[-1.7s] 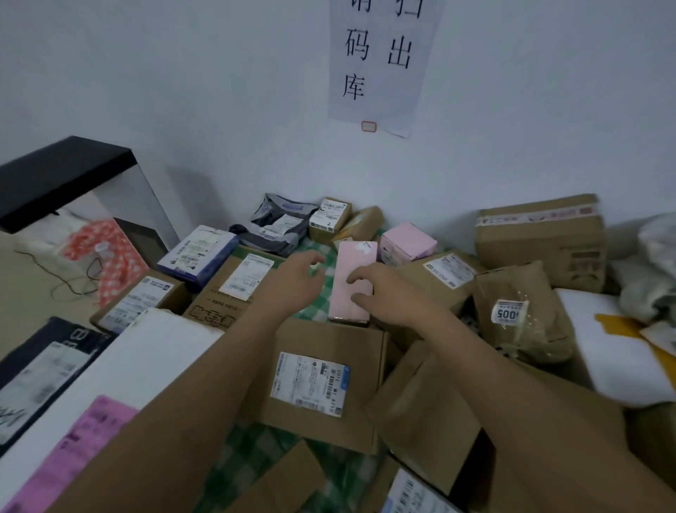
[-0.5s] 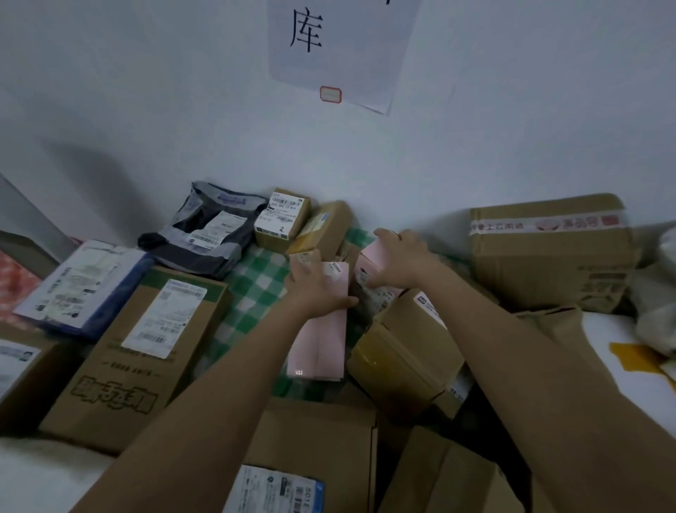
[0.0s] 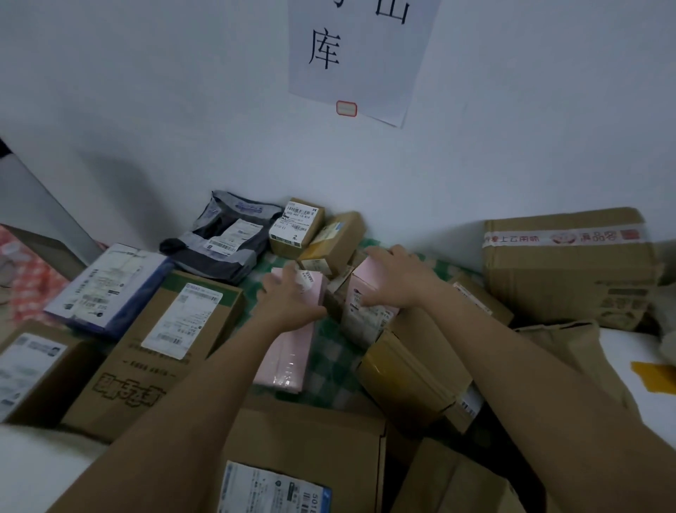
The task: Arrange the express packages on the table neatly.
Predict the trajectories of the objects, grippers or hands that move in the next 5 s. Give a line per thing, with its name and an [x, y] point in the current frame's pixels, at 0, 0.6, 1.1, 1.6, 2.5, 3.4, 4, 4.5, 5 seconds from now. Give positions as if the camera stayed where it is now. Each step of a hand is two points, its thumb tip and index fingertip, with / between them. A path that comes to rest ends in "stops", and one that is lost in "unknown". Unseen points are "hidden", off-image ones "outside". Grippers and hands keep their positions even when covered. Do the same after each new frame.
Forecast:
long pink box with purple print: [290, 330] [260, 328] [268, 326] stops
pink box with large white label: [370, 301] [334, 342] [334, 342] [334, 342] [334, 342] [334, 342] [334, 342] [331, 345] [336, 281]
small narrow brown box: [341, 288] [328, 294] [331, 275] [336, 279] [366, 290] [361, 245] stops
left hand: [325, 310]/[294, 259] [282, 290]/[256, 253] [325, 254]/[313, 233] [340, 266]/[319, 243] [342, 273]/[316, 243] [322, 267]/[324, 227] [329, 256]/[320, 231] [288, 255]/[294, 262] [273, 268]/[260, 265]
right hand: [359, 301]/[365, 245] [339, 285]/[337, 268] [353, 283]/[357, 262] [355, 288]/[370, 273] [393, 291]/[369, 262] [344, 247]/[376, 220] [329, 234]/[342, 219] [288, 345]/[302, 270] [344, 258]/[363, 207]

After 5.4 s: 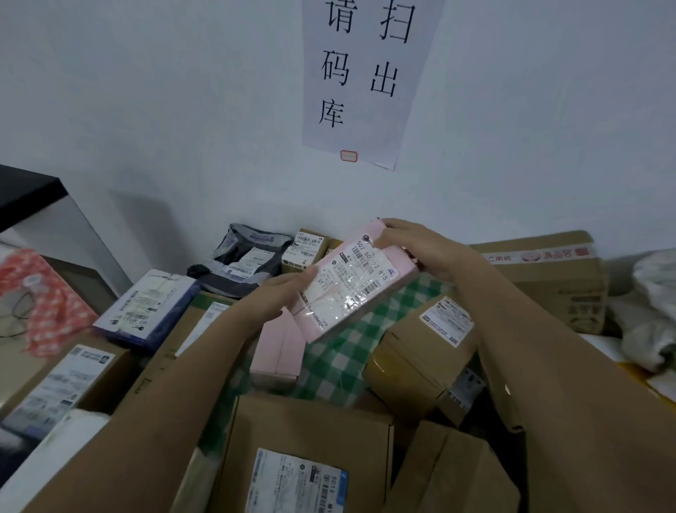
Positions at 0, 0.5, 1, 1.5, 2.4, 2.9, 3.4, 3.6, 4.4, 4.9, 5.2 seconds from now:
long pink box with purple print: [279, 347] [279, 347] [279, 347] [279, 347] [289, 339] [282, 307] [274, 291] [278, 299] [278, 310] [282, 303] [287, 309]
pink box with large white label: [351, 281] [362, 267] [394, 259] [400, 279] [395, 283] stops
left hand: [320, 266]/[318, 287] [343, 264]/[338, 271] [359, 244]/[367, 264] [356, 282]/[361, 267] [320, 313]/[281, 276] [304, 284]/[265, 260] [256, 272]/[261, 272] [260, 284]/[257, 277] [269, 320]/[273, 311] [272, 311]/[273, 295] [265, 307]/[281, 292]
right hand: [372, 245]/[362, 232] [383, 227]/[399, 227] [394, 250]/[391, 258] [406, 265]/[405, 271] [330, 295]/[330, 267] [299, 280]/[311, 279] [271, 289]/[288, 277] [265, 297]/[299, 278] [284, 325]/[296, 301] [278, 307]/[298, 297] [272, 314]/[316, 301]

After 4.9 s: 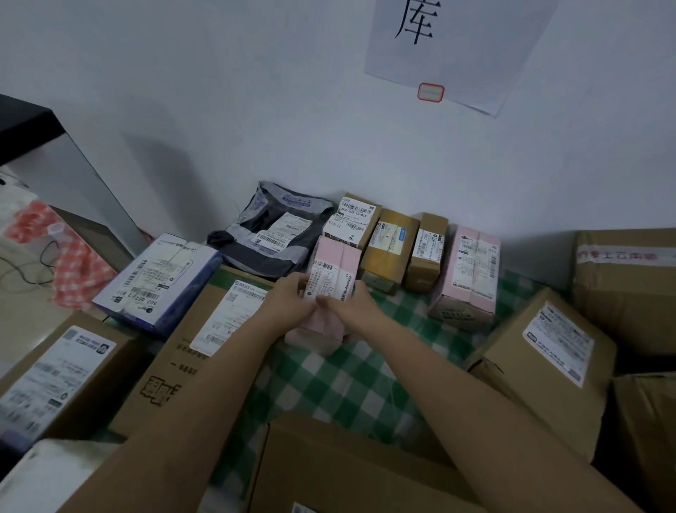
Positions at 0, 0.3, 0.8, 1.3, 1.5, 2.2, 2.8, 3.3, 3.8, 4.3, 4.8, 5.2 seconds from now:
long pink box with purple print: [325, 293] [332, 302] [322, 299] [324, 289] [327, 297] [327, 355] stops
flat brown box with blue-and-white label: [354, 474] [354, 474] [354, 474] [354, 474] [354, 474] [366, 470] [336, 368] [327, 361] [371, 379] [380, 393] [378, 398] [385, 389]
left hand: [311, 301]/[312, 279] [303, 296]/[323, 277] [314, 302]/[308, 267] [308, 283]/[314, 256] [312, 291]/[322, 275] [273, 449]/[289, 415] [261, 481]/[228, 397] [251, 402]/[217, 338] [296, 393]/[289, 378] [316, 394]/[304, 391] [325, 398]/[297, 356] [329, 394]/[303, 345]
right hand: [319, 296]/[343, 283] [311, 305]/[364, 289] [327, 301]/[335, 296] [337, 312]/[332, 287] [323, 369]/[324, 335] [385, 499]/[390, 423] [423, 459]/[430, 377] [415, 415]/[399, 366] [436, 401]/[452, 379] [428, 395]/[457, 375] [375, 462]/[422, 401] [373, 444]/[403, 405]

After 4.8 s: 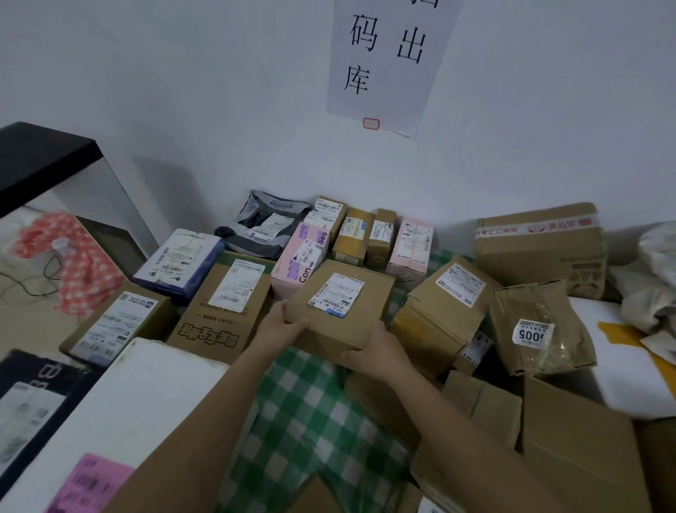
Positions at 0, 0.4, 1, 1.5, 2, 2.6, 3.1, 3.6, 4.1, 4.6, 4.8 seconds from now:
small brown box with red-marked label: [470, 425] [470, 425] [470, 425] [470, 425] [417, 419] [360, 352] [318, 317] [331, 316] [280, 275] [278, 299] [285, 314]
left hand: [307, 319]/[288, 299] [309, 320]/[292, 294] [312, 342]/[316, 323] [321, 342]/[328, 328] [408, 412]/[392, 396] [368, 377]/[312, 330] [323, 356]/[313, 317] [321, 366]/[291, 282] [254, 297]/[253, 266] [262, 297]/[254, 287] [262, 303]/[260, 297]
right hand: [339, 353]/[371, 323] [339, 347]/[359, 327] [346, 348]/[337, 331] [341, 354]/[337, 333] [417, 392]/[443, 361] [424, 353]/[422, 341] [361, 300]/[353, 311] [356, 331]/[364, 311] [298, 272]/[309, 248] [298, 275]/[289, 263] [298, 278]/[290, 275]

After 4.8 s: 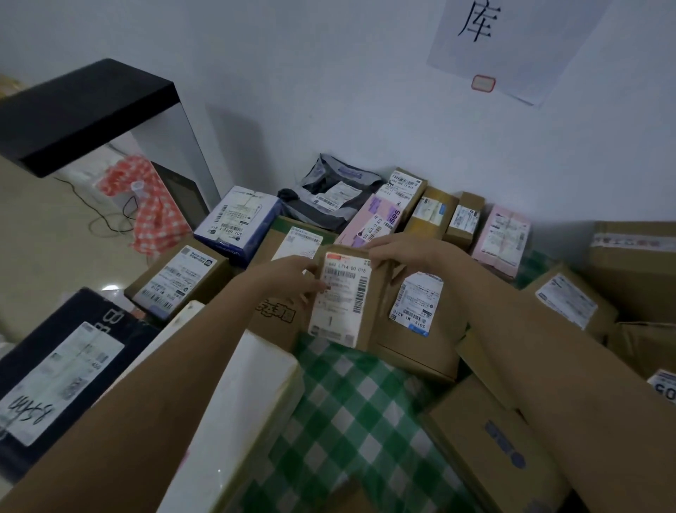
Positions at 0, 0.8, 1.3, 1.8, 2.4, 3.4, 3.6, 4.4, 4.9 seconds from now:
small brown box with red-marked label: [344, 298] [329, 313] [329, 308] stops
long narrow brown box: [343, 500] [343, 500] [343, 500] [343, 500] outside [359, 428] [370, 439] [379, 382] [371, 375]
left hand: [325, 284]/[321, 275] [319, 290]/[318, 278] [315, 289]/[320, 277] [334, 309]/[338, 290] outside/[325, 476] [381, 430]/[358, 395] [365, 431]/[354, 407] [341, 364]/[333, 350] [298, 342]/[291, 350]
right hand: [368, 262]/[357, 256] [354, 273]/[346, 274] [318, 348]/[326, 290] [346, 369]/[348, 326] outside/[356, 494] [412, 438]/[410, 427] [346, 499]/[394, 408] [405, 410]/[388, 346] [395, 400]/[380, 338]

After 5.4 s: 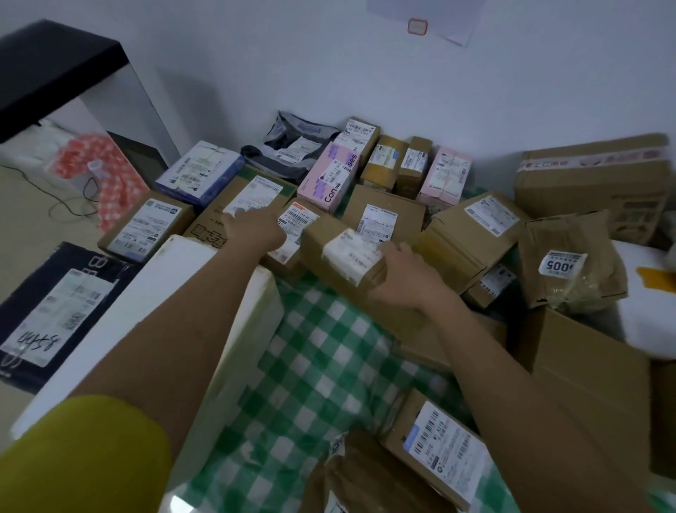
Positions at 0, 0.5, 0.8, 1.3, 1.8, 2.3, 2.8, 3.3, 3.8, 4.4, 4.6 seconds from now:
long narrow brown box: [359, 273] [369, 235] [360, 249] [327, 280] [309, 291] [310, 291] [319, 301] stops
crumpled brown parcel with marker writing: [370, 476] [370, 476] [370, 476] [370, 476] [370, 476] [370, 476] [370, 476] [380, 476] [364, 450] [301, 382] [307, 378]
small brown box with blue-edged label: [438, 446] [438, 446] [438, 446] [438, 446] [438, 446] [438, 446] [438, 446] [430, 441] [422, 425] [406, 418] [395, 403]
left hand: [274, 228]/[267, 228] [299, 270]/[281, 212] [303, 266]/[276, 219] [257, 229]/[258, 228] [268, 245]/[272, 252] [269, 240]/[277, 240] [329, 428]/[332, 408] outside/[385, 497] outside/[347, 474] [339, 458]/[269, 387] [336, 452]/[274, 380]
right hand: [365, 292]/[376, 242] [363, 254]/[393, 219] [360, 273]/[384, 230] [328, 307]/[339, 261] [321, 321]/[325, 263] [339, 321]/[339, 274] [361, 475]/[353, 443] [419, 465]/[410, 441] [418, 444]/[434, 388] [385, 437]/[418, 365] [369, 412]/[409, 351]

